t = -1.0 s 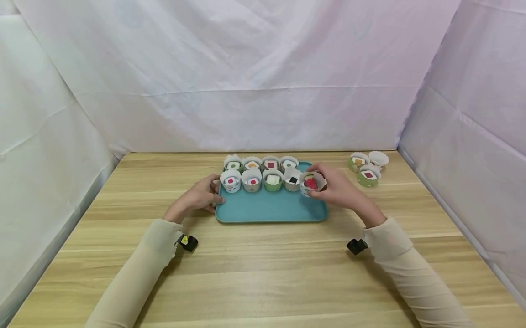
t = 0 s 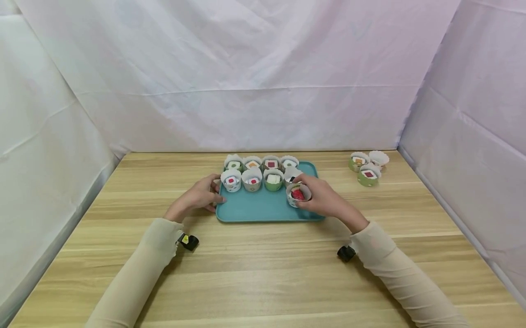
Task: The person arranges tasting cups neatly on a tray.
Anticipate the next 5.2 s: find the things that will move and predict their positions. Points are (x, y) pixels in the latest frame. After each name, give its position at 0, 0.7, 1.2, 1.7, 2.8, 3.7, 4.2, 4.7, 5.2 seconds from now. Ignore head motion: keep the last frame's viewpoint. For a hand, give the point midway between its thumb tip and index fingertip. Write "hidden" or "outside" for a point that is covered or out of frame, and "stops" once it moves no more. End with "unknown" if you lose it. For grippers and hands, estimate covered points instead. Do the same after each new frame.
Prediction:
right hand: (294, 194) (292, 193) (293, 191) (293, 192) (300, 184) (321, 165) (355, 150) (373, 152) (375, 160)

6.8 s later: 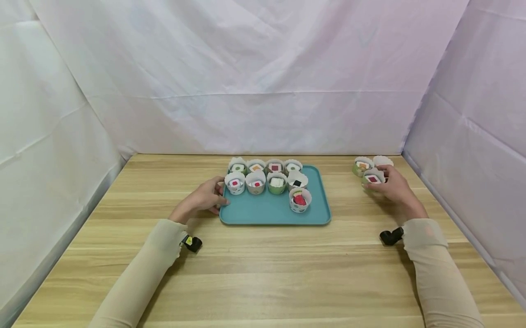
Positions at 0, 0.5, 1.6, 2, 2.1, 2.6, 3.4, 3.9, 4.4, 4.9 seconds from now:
green paper cup with red-centred sushi piece: (374, 179) (374, 180) (375, 179) (373, 177) (371, 176) (365, 171) (343, 169) (326, 169) (303, 173) (286, 178)
right hand: (374, 177) (374, 177) (376, 176) (375, 174) (373, 174) (366, 170) (343, 166) (325, 167) (301, 170) (283, 176)

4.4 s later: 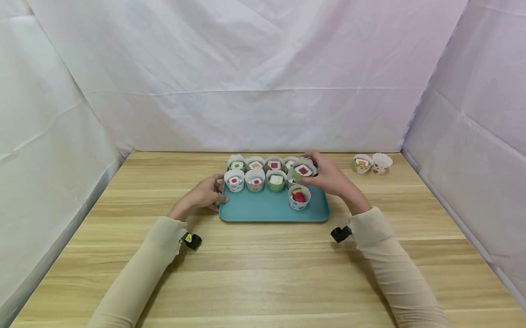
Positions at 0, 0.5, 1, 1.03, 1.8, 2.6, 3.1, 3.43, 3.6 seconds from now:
green paper cup with red-centred sushi piece: (303, 171) (286, 177) (278, 184) (278, 184) (276, 193) stops
right hand: (300, 168) (282, 174) (273, 183) (273, 183) (271, 194) (274, 196) (274, 195) (273, 190) (275, 185)

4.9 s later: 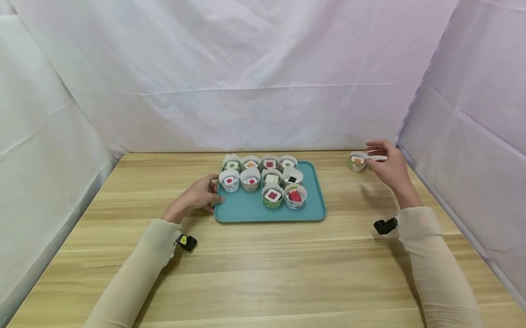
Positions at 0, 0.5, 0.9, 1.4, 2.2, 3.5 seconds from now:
right hand: (368, 151) (384, 152) (381, 156) (377, 155) (382, 157) (376, 146)

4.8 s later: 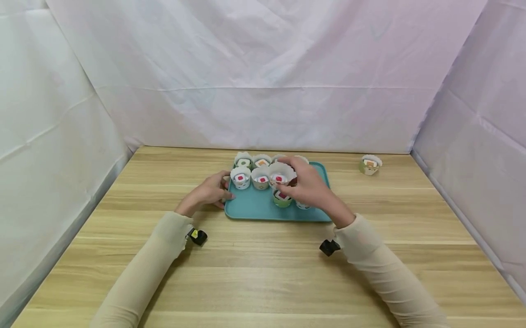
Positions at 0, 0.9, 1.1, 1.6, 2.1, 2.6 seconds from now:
white patterned paper cup with pink-centred sushi piece: (281, 176) (262, 186) (260, 189) (260, 193) stops
right hand: (276, 173) (258, 185) (256, 188) (257, 189) (258, 192) (258, 186)

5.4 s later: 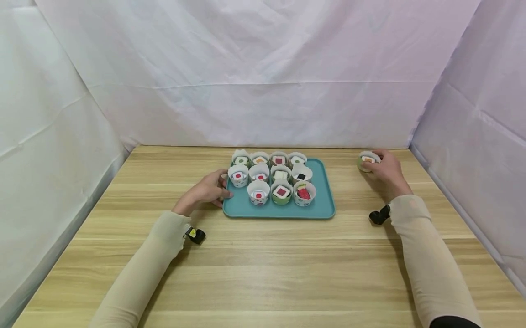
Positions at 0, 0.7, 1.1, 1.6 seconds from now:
green paper cup with orange-centred sushi piece: (369, 161) (362, 154) (346, 151) (315, 156)
right hand: (370, 157) (362, 150) (346, 148) (312, 154)

